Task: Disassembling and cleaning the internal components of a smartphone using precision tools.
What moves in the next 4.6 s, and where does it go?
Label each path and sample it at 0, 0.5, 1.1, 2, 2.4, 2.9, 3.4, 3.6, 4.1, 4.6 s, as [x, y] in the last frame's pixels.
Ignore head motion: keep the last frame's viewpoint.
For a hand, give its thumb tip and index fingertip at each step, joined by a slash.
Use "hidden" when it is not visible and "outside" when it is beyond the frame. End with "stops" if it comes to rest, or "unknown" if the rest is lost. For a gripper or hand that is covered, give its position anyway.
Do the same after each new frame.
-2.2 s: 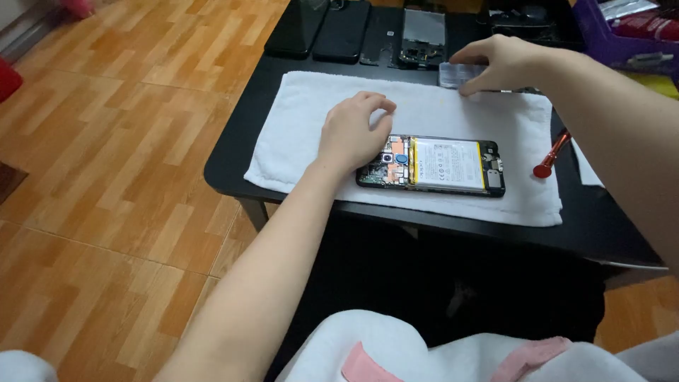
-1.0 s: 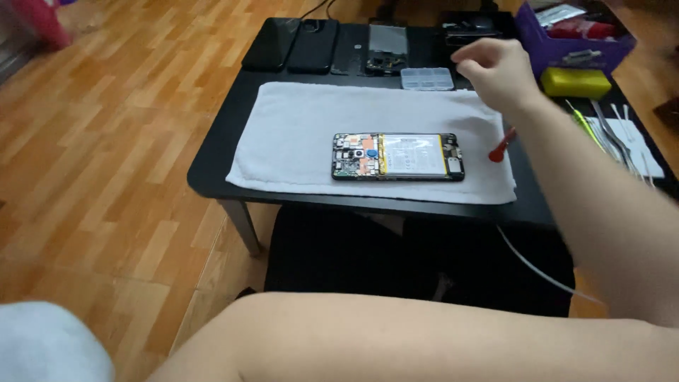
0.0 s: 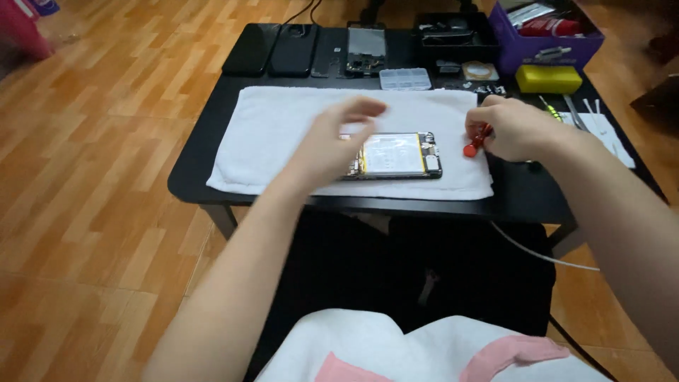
red precision screwdriver: [478, 138] [434, 57] [394, 83] [362, 94] [358, 93] [357, 90] [356, 92] [357, 93] [359, 91] [368, 89]
left hand: [373, 123]/[389, 112] [305, 140]/[322, 128] [300, 137]/[318, 133] [311, 135]/[320, 135] [313, 136]/[322, 136] [315, 136]/[323, 135] [315, 136]/[324, 136] [314, 137]/[323, 136] [314, 138]/[325, 136] [319, 147]/[316, 150]
right hand: [488, 141]/[470, 143] [440, 36]/[431, 57] [368, 78]/[378, 90] [338, 87]/[341, 120] [334, 87]/[340, 114] [334, 82]/[339, 115] [334, 80]/[338, 120] [335, 81]/[338, 123] [338, 78]/[340, 121] [347, 75]/[347, 114]

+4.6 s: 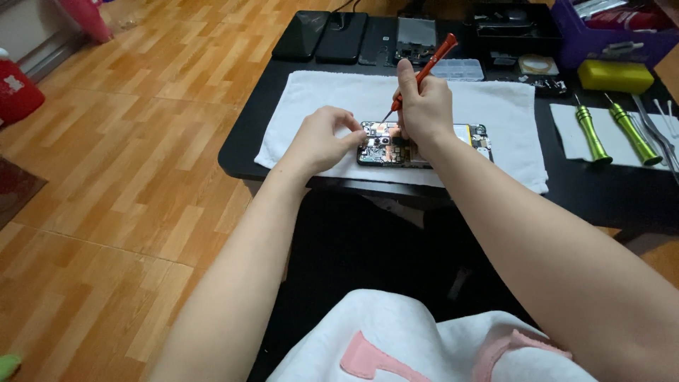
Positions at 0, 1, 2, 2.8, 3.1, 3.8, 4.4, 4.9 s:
small camera module: [364, 128] [346, 107] [306, 79] stops
left hand: [365, 132]/[361, 136] [342, 110]/[340, 111] [302, 72]/[304, 75] [308, 77]/[316, 78] [282, 79]/[313, 75] [372, 116]/[382, 115] stops
right hand: [402, 59]/[397, 100] [404, 61]/[396, 97] [405, 65]/[400, 101] [406, 64]/[400, 102] [407, 62]/[404, 100] [397, 75]/[395, 100] [405, 70]/[400, 102] [406, 69]/[397, 107]

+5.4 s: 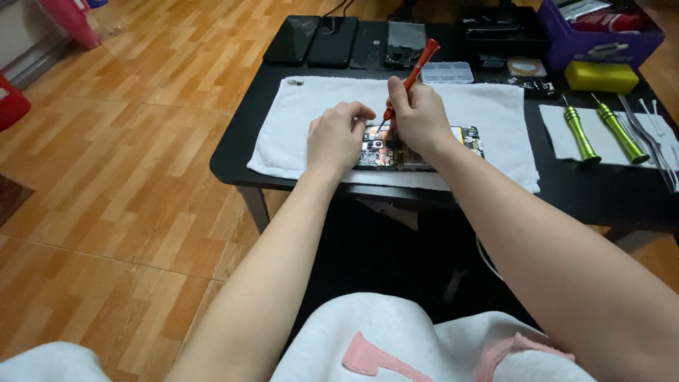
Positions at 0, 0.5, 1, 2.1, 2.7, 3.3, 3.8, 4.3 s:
red precision screwdriver: [408, 83] [409, 83] [419, 78] [429, 78] stops
dual-lens camera module: [375, 144] [375, 144] [375, 144] [317, 104] [297, 93] [294, 93] [293, 93] [283, 89]
left hand: [363, 119]/[374, 116] [363, 119]/[374, 117] [366, 114]/[373, 113] [319, 95]/[314, 96] [301, 85]/[299, 85] [296, 88]/[300, 85] [289, 67]/[293, 71] [300, 95]/[296, 84]
right hand: [389, 75]/[384, 109] [388, 78]/[383, 109] [405, 70]/[392, 101] [413, 68]/[405, 98] [411, 74]/[404, 102] [412, 73]/[405, 104] [412, 72]/[404, 102] [411, 70]/[399, 99]

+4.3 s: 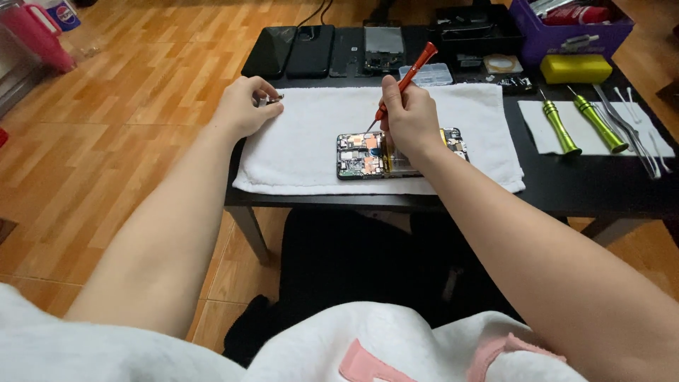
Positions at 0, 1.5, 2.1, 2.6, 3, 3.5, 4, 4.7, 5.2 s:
red precision screwdriver: [404, 83] [401, 82] [385, 88] [377, 99] [377, 102] [379, 104] [384, 102] [426, 93] [434, 139]
left hand: [280, 106]/[275, 95] [353, 133]/[360, 129] stops
right hand: [387, 75]/[378, 104] [382, 76]/[380, 110] [370, 81]/[370, 122] [356, 103]/[363, 128] [359, 114]/[362, 130] [361, 117]/[364, 129] [362, 122]/[368, 133] [391, 95]/[393, 112] [395, 149]/[400, 151]

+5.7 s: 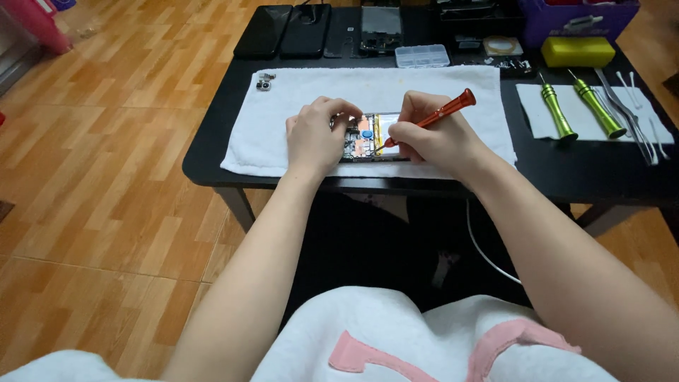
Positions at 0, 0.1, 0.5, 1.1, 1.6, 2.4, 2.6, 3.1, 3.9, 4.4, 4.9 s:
red precision screwdriver: [429, 120] [428, 120] [429, 120] [436, 114] [442, 108] stops
blue fingerprint sensor with flex cable: [367, 134] [367, 134] [367, 134] [367, 134] [366, 132] [362, 132] [350, 112] [258, 91] [264, 96] stops
left hand: [347, 115]/[360, 115] [347, 116]/[361, 116] [347, 115]/[361, 114] [346, 116]/[360, 117] [353, 138]/[352, 133] [350, 134]/[348, 137] [338, 114]/[338, 122] [245, 103]/[232, 99] [255, 108]/[229, 98] [255, 113]/[225, 100] [265, 68]/[271, 63]
right hand: [391, 134]/[396, 138] [392, 133]/[397, 135] [391, 129]/[396, 134] [396, 117]/[400, 122] [402, 112]/[406, 117] [406, 113]/[410, 118] [405, 112]/[409, 118] [404, 114]/[408, 118] [406, 113]/[408, 118] [404, 112]/[408, 115] [402, 107]/[417, 116]

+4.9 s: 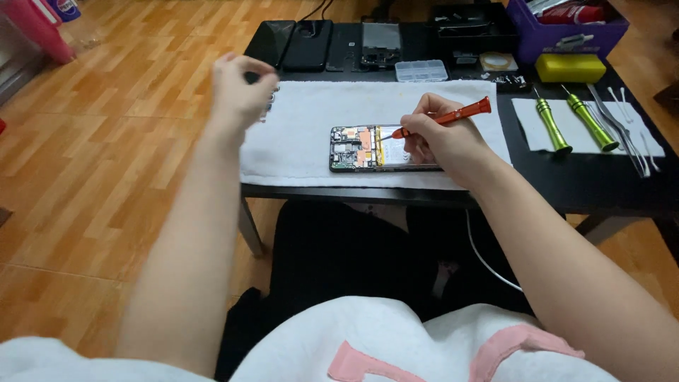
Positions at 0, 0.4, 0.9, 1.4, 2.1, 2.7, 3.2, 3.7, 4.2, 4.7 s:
red precision screwdriver: [440, 120] [435, 115] [427, 97] [450, 70] [480, 99] [394, 73] [395, 78] [395, 79] [392, 82] [409, 69]
left hand: [270, 79]/[275, 74] [337, 130]/[343, 119] [336, 131]/[341, 114] [332, 131]/[346, 124] [360, 135]/[354, 121] [366, 138]/[370, 131] stops
right hand: [401, 118]/[416, 127] [400, 113]/[399, 119] [387, 98]/[392, 107] [427, 67]/[425, 88] [440, 100]/[444, 100] [378, 74]/[382, 102] [381, 81]/[383, 104] [378, 83]/[382, 105] [376, 86]/[381, 108] [397, 62]/[394, 89]

